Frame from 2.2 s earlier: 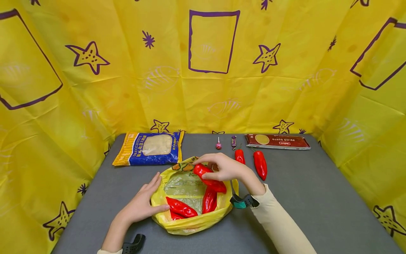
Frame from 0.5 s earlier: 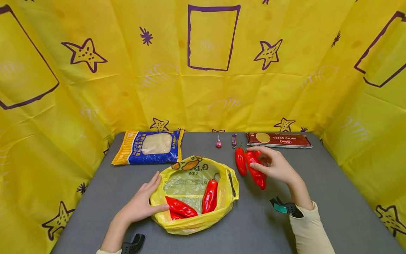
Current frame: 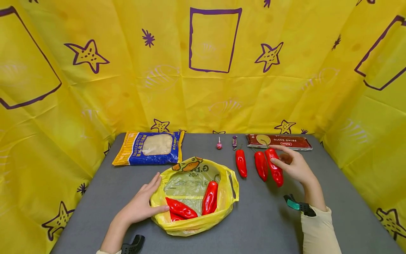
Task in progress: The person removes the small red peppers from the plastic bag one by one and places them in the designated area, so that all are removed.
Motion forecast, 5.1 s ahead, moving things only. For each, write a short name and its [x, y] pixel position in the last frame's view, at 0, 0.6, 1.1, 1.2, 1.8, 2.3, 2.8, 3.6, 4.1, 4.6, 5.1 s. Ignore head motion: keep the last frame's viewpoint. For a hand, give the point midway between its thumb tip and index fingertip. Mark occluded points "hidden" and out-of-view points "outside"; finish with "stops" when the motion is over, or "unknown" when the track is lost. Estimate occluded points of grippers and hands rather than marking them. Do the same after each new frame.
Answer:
right hand: [269, 154] [280, 157] [281, 159] [280, 159] [283, 159] [283, 159] [282, 159] [268, 147] [241, 149] [210, 153] [184, 156]

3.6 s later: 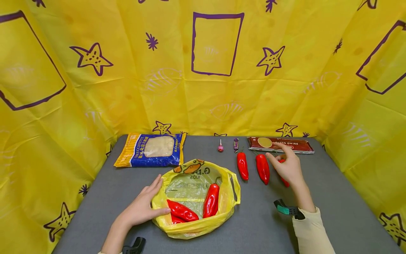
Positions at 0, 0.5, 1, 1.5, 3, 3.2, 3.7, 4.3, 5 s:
right hand: [269, 150] [243, 151] [212, 155] [186, 158] [164, 204] stops

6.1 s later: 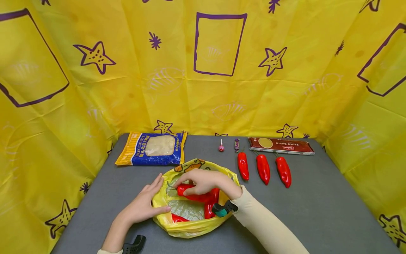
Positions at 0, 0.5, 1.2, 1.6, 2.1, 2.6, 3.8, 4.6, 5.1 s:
small red pepper: [196, 195] [202, 188] [218, 186] [226, 186] [237, 186] [246, 179] [299, 172] [305, 173] [304, 172]
right hand: [176, 193] [183, 184] [201, 177] [211, 177] [224, 175] [237, 169] [296, 161] [307, 166] [307, 164]

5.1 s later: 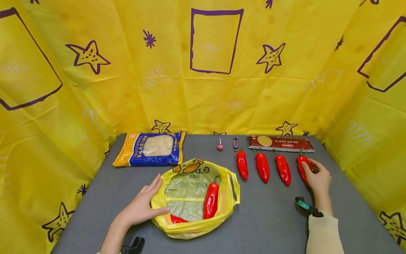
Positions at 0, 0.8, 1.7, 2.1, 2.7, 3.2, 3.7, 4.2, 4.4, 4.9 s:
right hand: [306, 162] [310, 162] [303, 148] [272, 146] [233, 155] [207, 159] [189, 162] [174, 179] [172, 194] [166, 209]

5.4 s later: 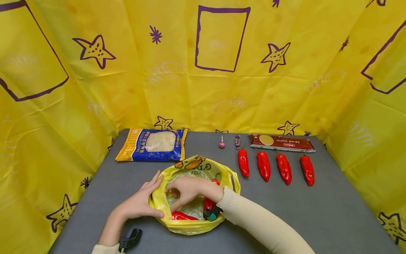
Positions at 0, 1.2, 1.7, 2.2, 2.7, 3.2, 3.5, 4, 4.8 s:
small red pepper: [183, 217] [186, 213] [185, 214] [188, 214] [191, 210] [194, 205] [197, 199] [203, 189] [224, 186]
right hand: [166, 207] [168, 211] [170, 216] [172, 217] [172, 210] [177, 204] [182, 197] [189, 182] [214, 174]

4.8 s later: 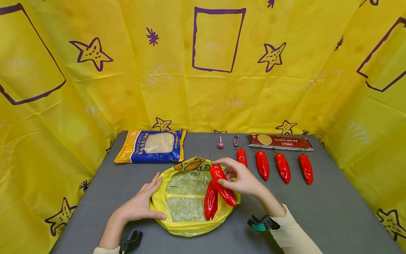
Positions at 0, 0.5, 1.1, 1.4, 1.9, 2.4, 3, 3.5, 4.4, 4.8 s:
small red pepper: [223, 186] [245, 187] [259, 194] [258, 196] [258, 197] [257, 194] [257, 193] [257, 193] [257, 197] hidden
right hand: [213, 174] [237, 174] [253, 183] [252, 185] [252, 185] [253, 182] [252, 182] [252, 181] [243, 169] [220, 162]

